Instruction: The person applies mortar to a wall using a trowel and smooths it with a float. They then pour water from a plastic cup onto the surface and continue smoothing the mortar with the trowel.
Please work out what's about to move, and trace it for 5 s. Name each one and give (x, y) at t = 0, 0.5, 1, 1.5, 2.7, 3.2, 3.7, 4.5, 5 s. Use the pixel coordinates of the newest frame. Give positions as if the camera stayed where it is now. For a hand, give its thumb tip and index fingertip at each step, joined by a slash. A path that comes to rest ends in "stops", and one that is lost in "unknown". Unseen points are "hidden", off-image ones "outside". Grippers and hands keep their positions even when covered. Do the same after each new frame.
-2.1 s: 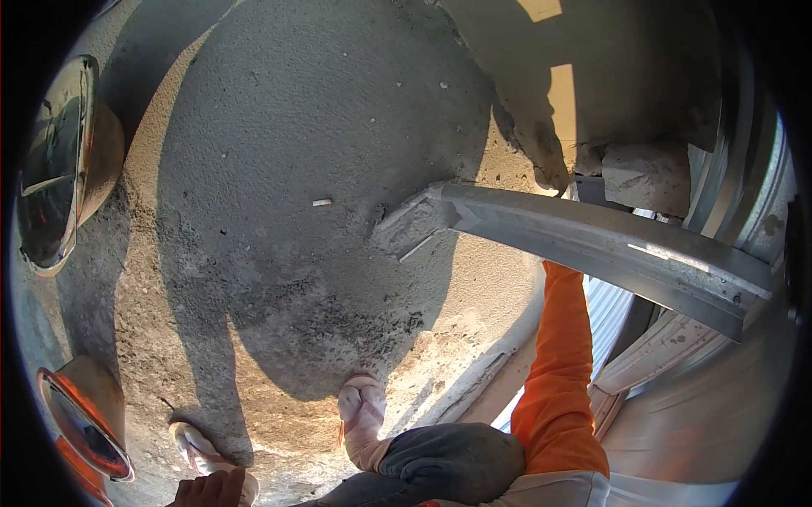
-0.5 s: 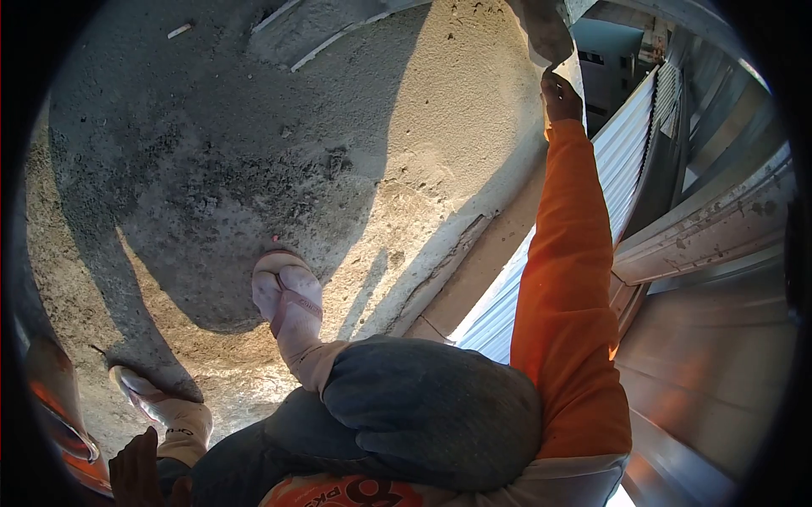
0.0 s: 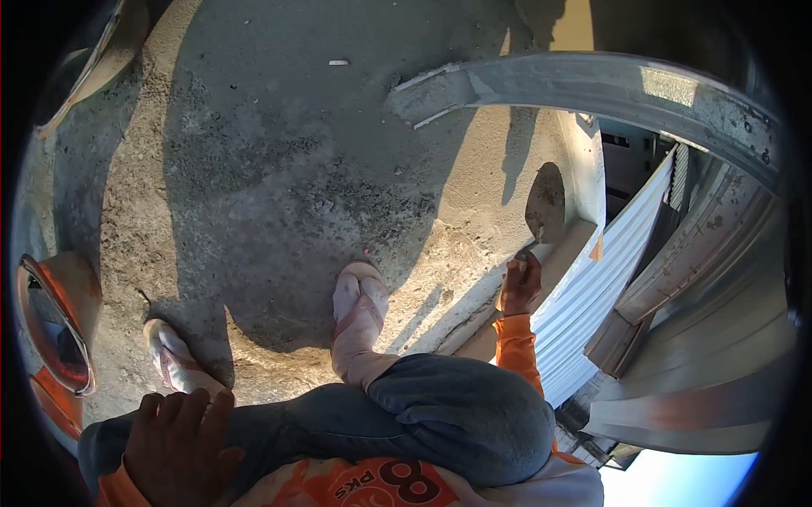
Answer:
wooden-handled steel trowel: (543, 222) (196, 21) hidden hidden hidden hidden hidden hidden hidden
clear plastic cup: hidden hidden hidden hidden hidden (363, 278) (596, 161) (599, 158) (575, 193)
left hand: (248, 456)/(219, 397) outside/(209, 485) outside/(219, 506) outside/(163, 502) unknown
right hand: (514, 259)/(524, 251) (222, 135)/(234, 77) unknown

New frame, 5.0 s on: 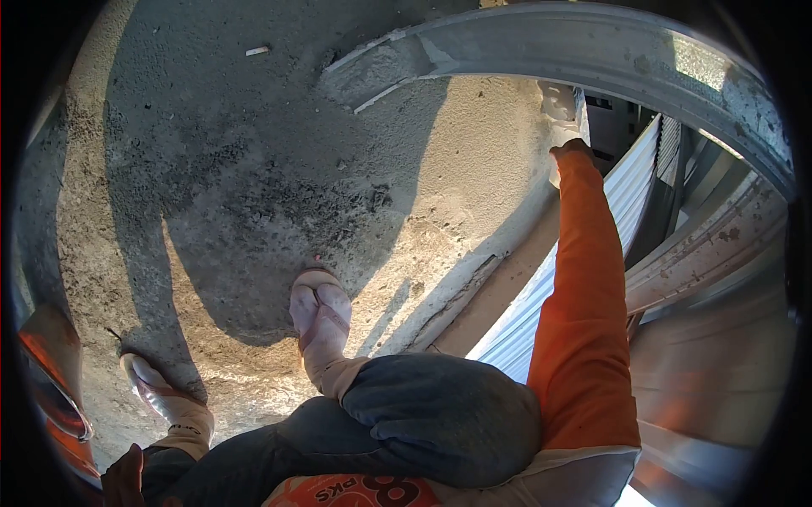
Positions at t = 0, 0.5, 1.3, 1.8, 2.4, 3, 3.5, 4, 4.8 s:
clear plastic cup: (557, 167) (76, 364) hidden hidden hidden hidden (181, 329) (554, 151) (584, 133)
left hand: (172, 495)/(145, 450) outside unknown
right hand: (553, 154)/(567, 161) (109, 406)/(95, 386) unknown

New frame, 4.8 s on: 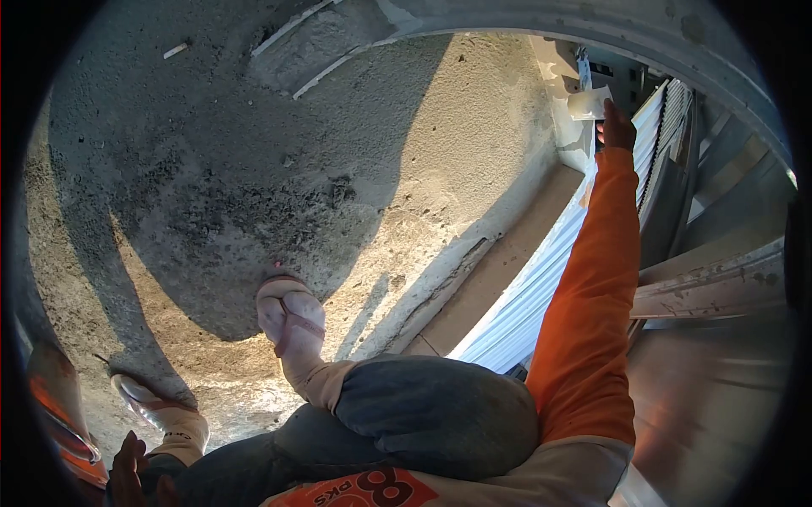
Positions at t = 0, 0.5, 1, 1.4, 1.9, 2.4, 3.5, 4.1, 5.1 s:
clear plastic cup: (589, 104) (586, 163) (547, 88) (570, 154) (545, 208) (552, 159) hidden hidden (527, 74)
left hand: (154, 475)/(146, 447) (161, 479)/(136, 444) (164, 475)/(132, 436) (156, 476)/(128, 438) (152, 482)/(126, 446) outside/(155, 497) unknown
right hand: (605, 99)/(601, 112) (592, 148)/(598, 164) (575, 95)/(559, 105) (592, 150)/(582, 164) (553, 175)/(558, 197) (563, 135)/(571, 157) unknown

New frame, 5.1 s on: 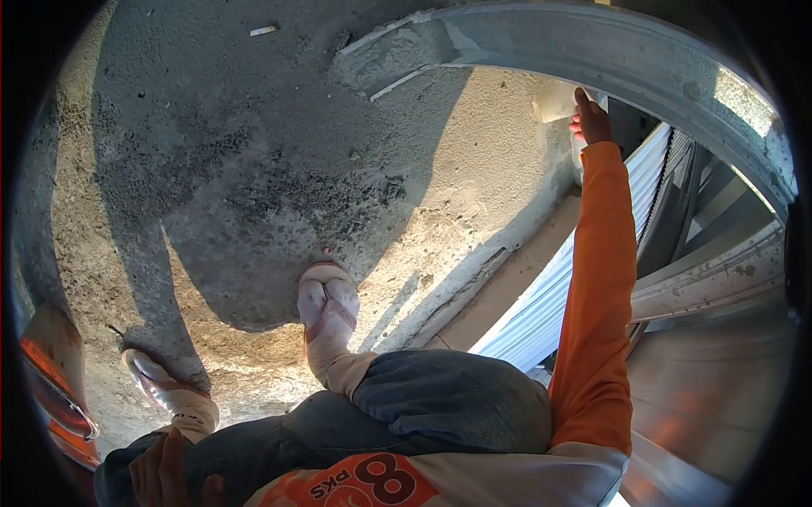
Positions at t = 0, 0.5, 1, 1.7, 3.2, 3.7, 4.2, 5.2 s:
clear plastic cup: (557, 104) (559, 161) (571, 147) (529, 168) (51, 321) hidden hidden hidden
left hand: (207, 476)/(178, 433) (217, 457)/(187, 414) (213, 446)/(184, 405) (228, 449)/(198, 407) outside outside outside outside
right hand: (576, 89)/(573, 111) (576, 160)/(579, 173) (586, 133)/(583, 155) (564, 164)/(550, 178) unknown

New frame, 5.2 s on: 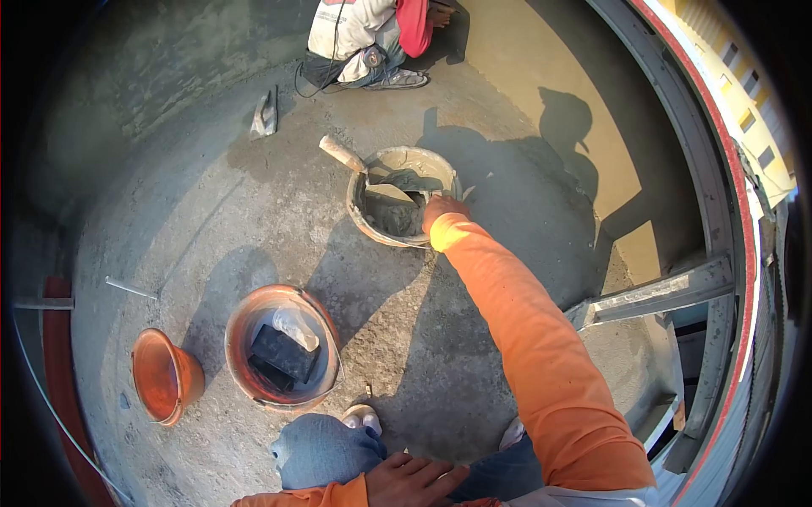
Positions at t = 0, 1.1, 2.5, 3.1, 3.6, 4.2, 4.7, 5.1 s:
wooden-handled steel trowel: (431, 203) (619, 388) (657, 337) (650, 330) (653, 334) (652, 327) (662, 326) (658, 330)
left hand: (447, 502)/(460, 470) (506, 459)/(507, 433) (508, 432)/(504, 416) (514, 429)/(509, 412) (511, 429)/(506, 412) (508, 432)/(506, 415) stops
right hand: (432, 221)/(438, 213) (597, 404)/(606, 408) (653, 349)/(655, 362) (641, 338)/(646, 345) (646, 345)/(649, 358) (646, 338)/(651, 343) (657, 340)/(659, 349) (651, 345)/(654, 350)

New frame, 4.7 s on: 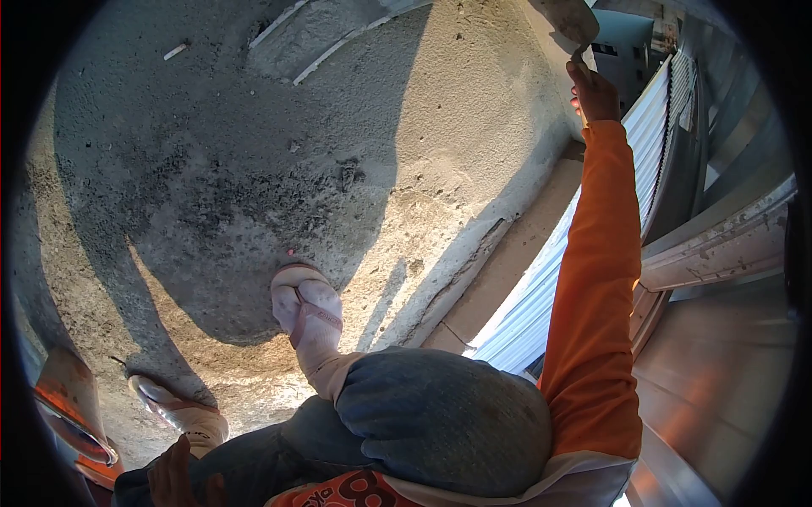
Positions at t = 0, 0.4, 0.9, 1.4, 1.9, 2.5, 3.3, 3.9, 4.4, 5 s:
wooden-handled steel trowel: (574, 38) (568, 45) (569, 36) (577, 86) (553, 29) (596, 42) (568, 43) (550, 75) (530, 70) (577, 79)
left hand: (209, 475)/(185, 441) (211, 476)/(187, 440) (216, 474)/(179, 435) (208, 470)/(183, 436) (211, 473)/(186, 437) (208, 472)/(186, 437) (218, 474)/(178, 435) (210, 467)/(187, 432) (213, 472)/(189, 437) (217, 489)/(175, 449)
right hand: (569, 65)/(571, 80) (555, 71)/(561, 81) (561, 60)/(564, 77) (566, 113)/(563, 132) (539, 42)/(559, 54) (575, 62)/(580, 74) (556, 64)/(568, 77) (565, 77)/(535, 83) (550, 72)/(513, 80) (589, 89)/(565, 93)

